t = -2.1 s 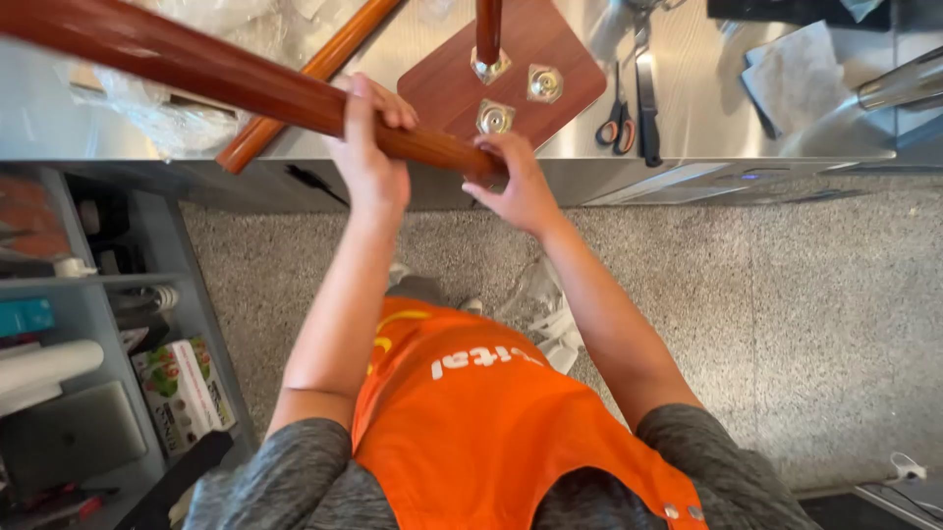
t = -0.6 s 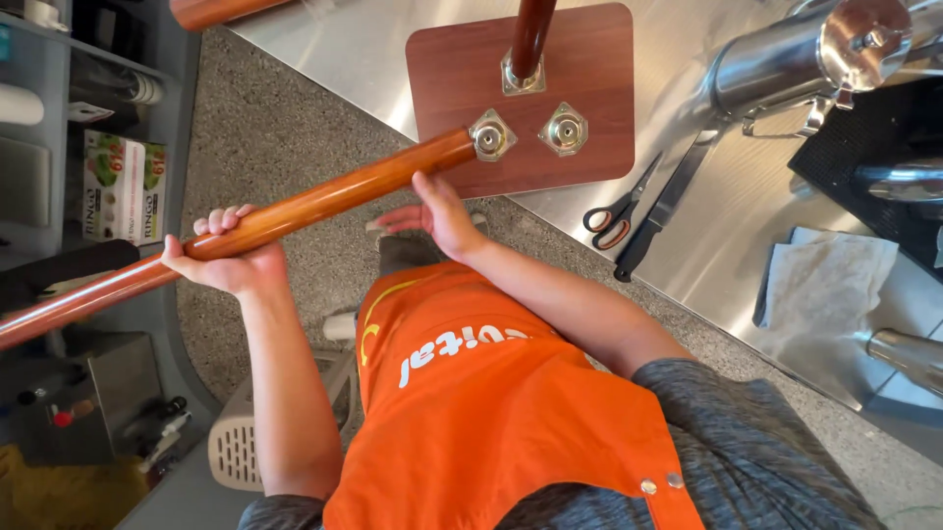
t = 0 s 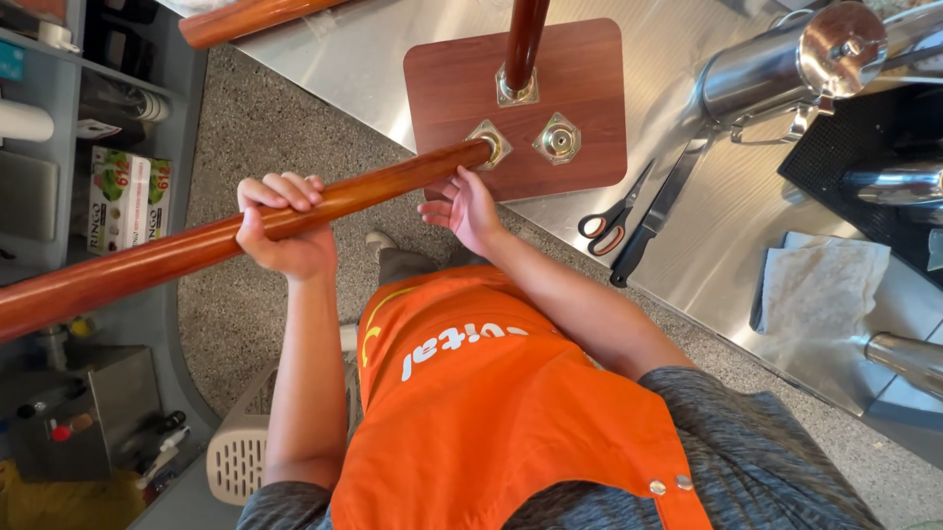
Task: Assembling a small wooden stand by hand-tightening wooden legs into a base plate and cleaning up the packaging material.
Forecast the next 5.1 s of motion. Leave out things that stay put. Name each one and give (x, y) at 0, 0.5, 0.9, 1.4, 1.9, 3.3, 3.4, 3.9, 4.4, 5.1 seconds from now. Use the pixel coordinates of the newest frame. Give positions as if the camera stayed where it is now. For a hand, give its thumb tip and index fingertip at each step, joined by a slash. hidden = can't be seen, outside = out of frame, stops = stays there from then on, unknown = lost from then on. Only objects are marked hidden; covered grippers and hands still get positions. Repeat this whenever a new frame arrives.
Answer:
glossy wooden leg: (265, 224) (293, 221) (280, 155) (291, 203) (281, 147) (321, 128) (322, 177) (282, 187) (332, 97) (321, 185)
left hand: (250, 205)/(273, 202) (355, 214)/(363, 199) (414, 193)/(415, 167) (361, 185)/(366, 167) (373, 122)/(381, 129) (492, 155)/(474, 144) (496, 169)/(478, 157) (390, 198)/(391, 179) (400, 100)/(389, 95) (447, 142)/(417, 149)
right hand: (461, 165)/(432, 170) (475, 172)/(489, 145) (454, 177)/(447, 151) (466, 188)/(444, 147) (463, 188)/(446, 134) (483, 175)/(476, 144) (478, 177)/(473, 139) (479, 175)/(453, 140) (483, 174)/(462, 137) (478, 192)/(454, 145)

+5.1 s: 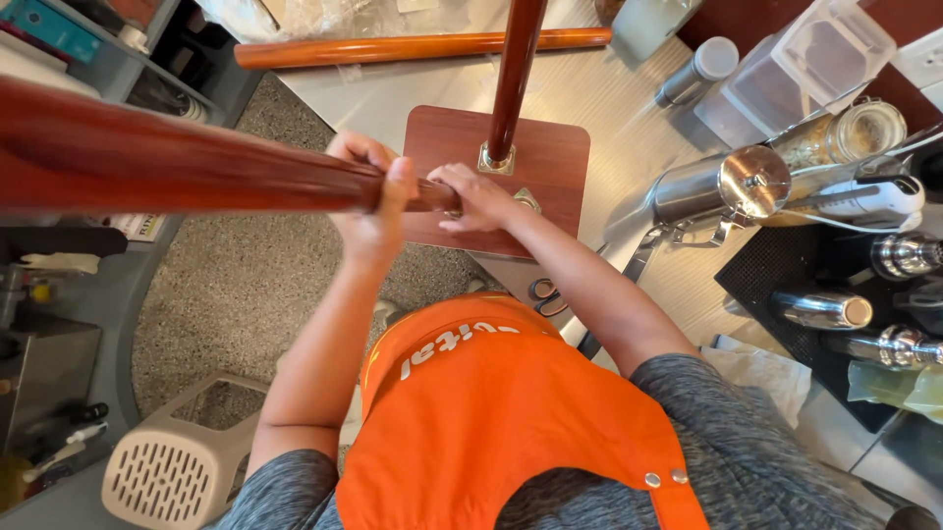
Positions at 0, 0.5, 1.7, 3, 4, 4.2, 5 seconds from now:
glossy wooden leg: (295, 180) (202, 136) (274, 55) (329, 45) (319, 35) (322, 38) (301, 48)
wooden base plate with metal brackets: (497, 180) (470, 194) (473, 175) (459, 182) (445, 179) stops
left hand: (396, 157)/(372, 158) (259, 180)/(263, 156) (337, 82)/(319, 81) (299, 20)/(319, 35) (320, 33)/(313, 31) (325, 8)/(315, 50) (344, 82)/(318, 77)
right hand: (440, 229)/(427, 184) (408, 212)/(397, 180) (397, 183)/(414, 155) (402, 178)/(410, 149) (372, 155)/(378, 151) (371, 155)/(375, 145) (364, 162)/(371, 143)

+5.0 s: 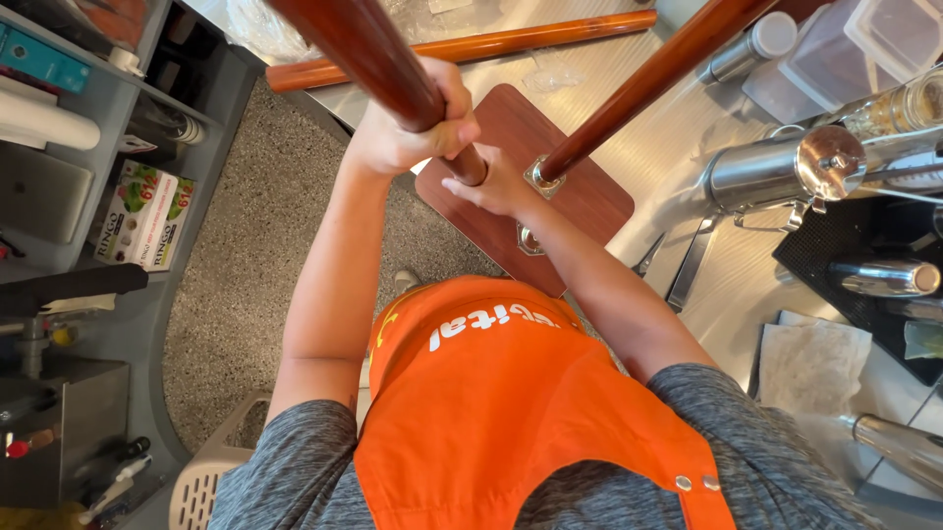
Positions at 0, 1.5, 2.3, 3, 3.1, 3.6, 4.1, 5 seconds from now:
glossy wooden leg: (398, 81) outside outside outside outside outside outside outside
glossy wooden leg: (663, 68) (828, 126) (754, 82) (808, 116) (817, 111) (797, 121) (781, 119) (781, 127)
wooden base plate with metal brackets: (528, 188) (547, 161) (550, 139) (546, 163) (545, 162) (546, 166) (548, 164) (552, 160)
left hand: (479, 123)/(448, 120) outside (575, 47)/(559, 44) (563, 101)/(552, 98) (555, 115)/(546, 105) (563, 98)/(551, 95) (574, 81)/(553, 94) (571, 93)/(558, 93)
right hand: (445, 185)/(447, 164) (661, 139)/(672, 151) (682, 129)/(679, 144) (633, 145)/(632, 156) (632, 145)/(631, 155) (635, 147)/(640, 156) (628, 151)/(629, 162) (628, 160)/(634, 166)

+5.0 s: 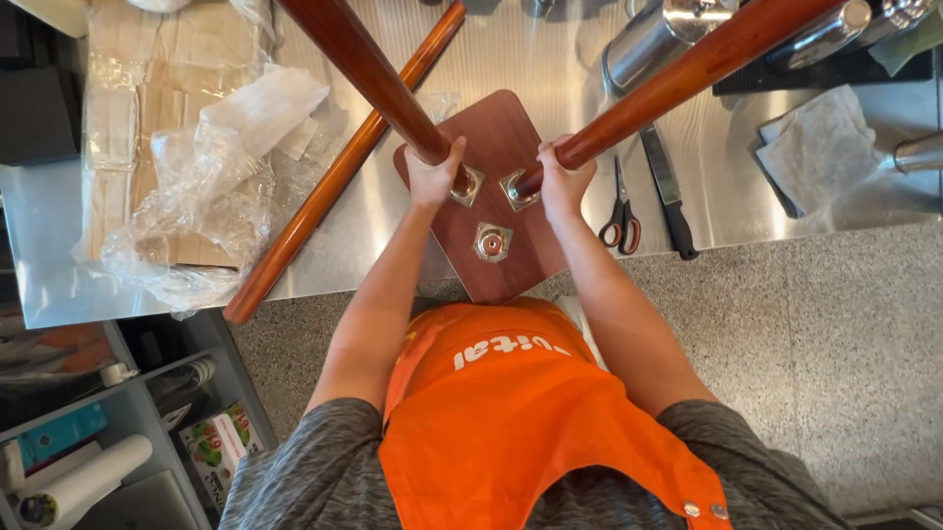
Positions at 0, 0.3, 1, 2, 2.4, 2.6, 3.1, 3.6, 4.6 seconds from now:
glossy wooden leg: (380, 85) (391, 86) (388, 95) (386, 90) (396, 97) (387, 90) (391, 94) stops
glossy wooden leg: (663, 91) (663, 107) (650, 109) (652, 101) (635, 104) (637, 100) (638, 101) (633, 109) (647, 116)
left hand: (463, 141)/(454, 150) (462, 145)/(448, 148) (465, 156)/(452, 154) (467, 152)/(455, 154) (453, 117)/(454, 134) (451, 126)/(450, 144) (461, 134)/(452, 140) stops
right hand: (550, 147)/(559, 148) (529, 164)/(541, 162) (536, 161)/(549, 158) (536, 149)/(551, 149) (556, 120)/(565, 139) (556, 130)/(564, 137) (533, 148)/(546, 151) (538, 159)/(551, 157) (556, 161)/(580, 125)

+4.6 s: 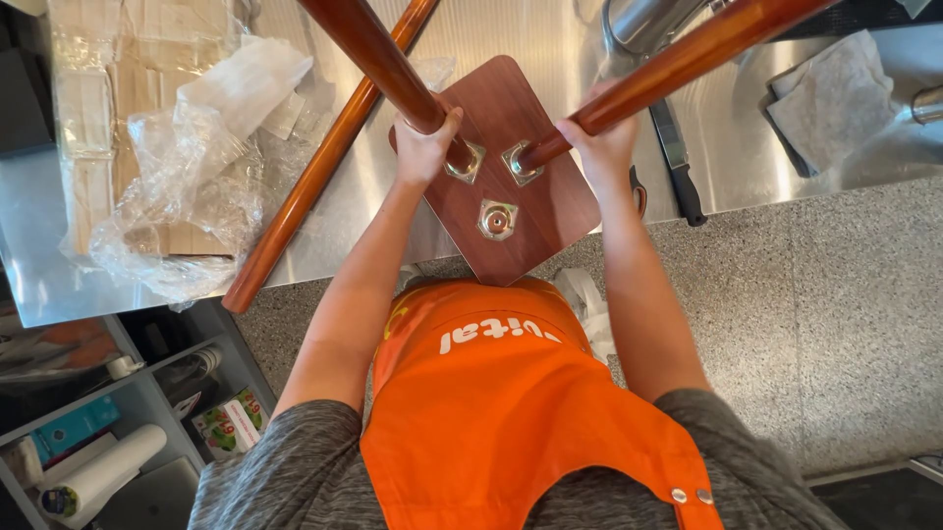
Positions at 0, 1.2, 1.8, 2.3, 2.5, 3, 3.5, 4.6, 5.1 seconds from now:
glossy wooden leg: (656, 78) (625, 73) (646, 84) (640, 80) (643, 82) (645, 73) (649, 74) (654, 59) (660, 65)
right hand: (560, 131)/(584, 91) (586, 105)/(604, 75) (577, 109)/(604, 81) (562, 120)/(585, 102) (570, 130)/(586, 99) (546, 119)/(571, 103) (584, 115)/(599, 101) (598, 68)/(610, 74) (569, 98)/(582, 107)

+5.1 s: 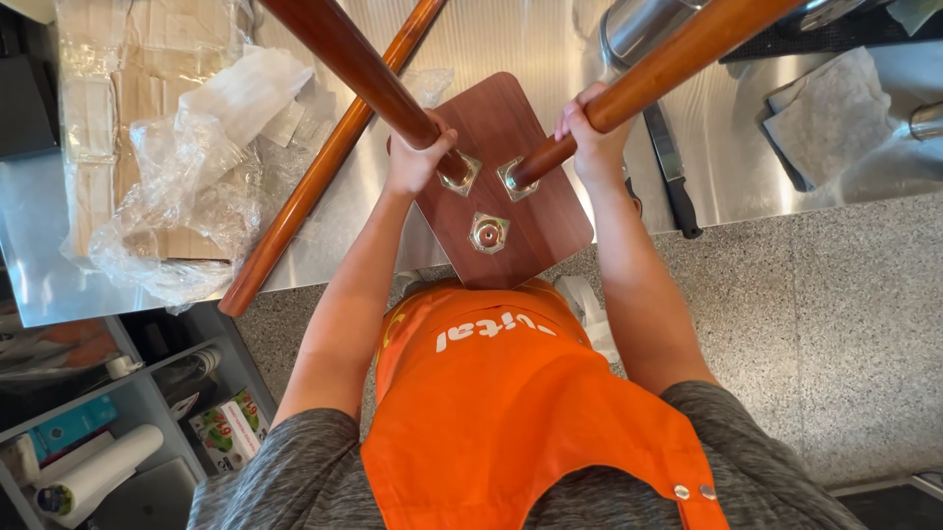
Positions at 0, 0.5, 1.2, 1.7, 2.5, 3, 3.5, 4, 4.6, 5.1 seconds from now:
glossy wooden leg: (374, 82) (379, 83) (375, 77) (369, 68) (392, 78) (378, 69) (377, 74) (381, 74) (367, 72) (369, 63)
glossy wooden leg: (651, 78) (649, 80) (661, 87) (669, 75) (641, 100) (653, 105) (657, 105) (659, 101) (681, 94) (689, 75)
left hand: (455, 134)/(446, 137) (459, 139)/(448, 138) (461, 151)/(445, 148) (454, 117)/(445, 125) (455, 121)/(443, 120) (447, 112)/(441, 122) (447, 115)/(440, 122) (453, 124)/(444, 126) (447, 111)/(438, 117) (455, 113)/(437, 105)
right hand: (562, 109)/(574, 118) (558, 143)/(566, 112) (571, 115)/(580, 120) (544, 160)/(561, 154) (552, 154)/(553, 137) (575, 117)/(582, 130) (551, 134)/(562, 139) (563, 153)/(569, 130) (564, 125)/(569, 132) (609, 120)/(605, 91)

